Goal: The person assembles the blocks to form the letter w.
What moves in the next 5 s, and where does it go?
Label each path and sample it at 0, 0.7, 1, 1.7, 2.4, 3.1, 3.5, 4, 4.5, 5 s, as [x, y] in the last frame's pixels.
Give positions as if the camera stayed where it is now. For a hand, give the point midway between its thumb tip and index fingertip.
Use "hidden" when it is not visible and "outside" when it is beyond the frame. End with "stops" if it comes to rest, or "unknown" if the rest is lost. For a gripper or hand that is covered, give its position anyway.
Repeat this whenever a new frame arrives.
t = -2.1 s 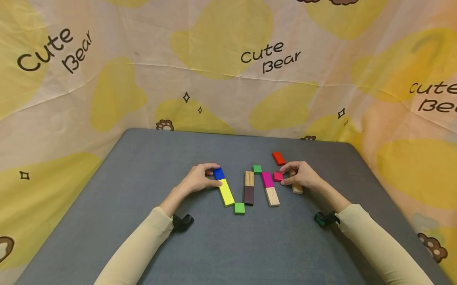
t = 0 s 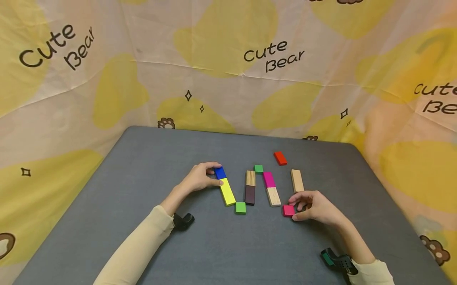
right hand: [289, 212] [286, 211] [286, 211] [287, 210] [289, 207] [295, 197] [300, 188] [298, 179] stops

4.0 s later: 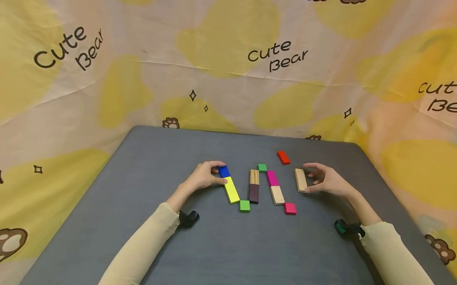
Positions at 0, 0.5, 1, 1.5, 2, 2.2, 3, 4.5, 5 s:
long plain wooden block: [301, 180] [301, 180] [301, 180] [300, 179] [301, 179] [301, 179] [304, 176] [300, 192] [299, 192]
right hand: [301, 178] [300, 178] [301, 180] [300, 180] [301, 180] [301, 180] [303, 177] [301, 191] [300, 191]

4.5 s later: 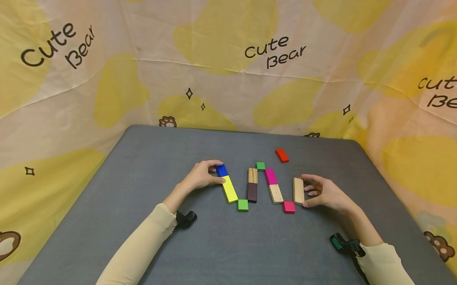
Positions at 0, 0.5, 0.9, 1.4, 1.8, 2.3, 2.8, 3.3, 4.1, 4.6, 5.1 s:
right hand: [300, 190] [298, 190] [298, 190] [298, 190] [298, 191] [298, 190] [307, 172] [288, 156] [282, 154] stops

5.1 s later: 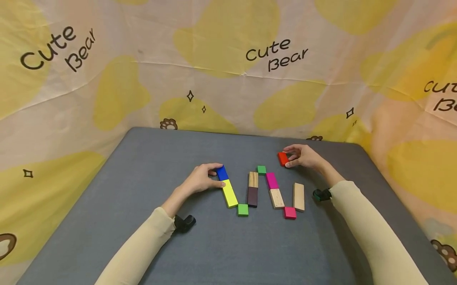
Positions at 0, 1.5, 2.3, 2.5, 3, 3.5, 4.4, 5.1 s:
red rectangular block: [283, 158] [286, 160] [302, 169] [304, 169] [303, 171] [303, 173] [299, 176] [298, 176]
right hand: [283, 158] [285, 159] [300, 168] [302, 169] [302, 170] [301, 172] stops

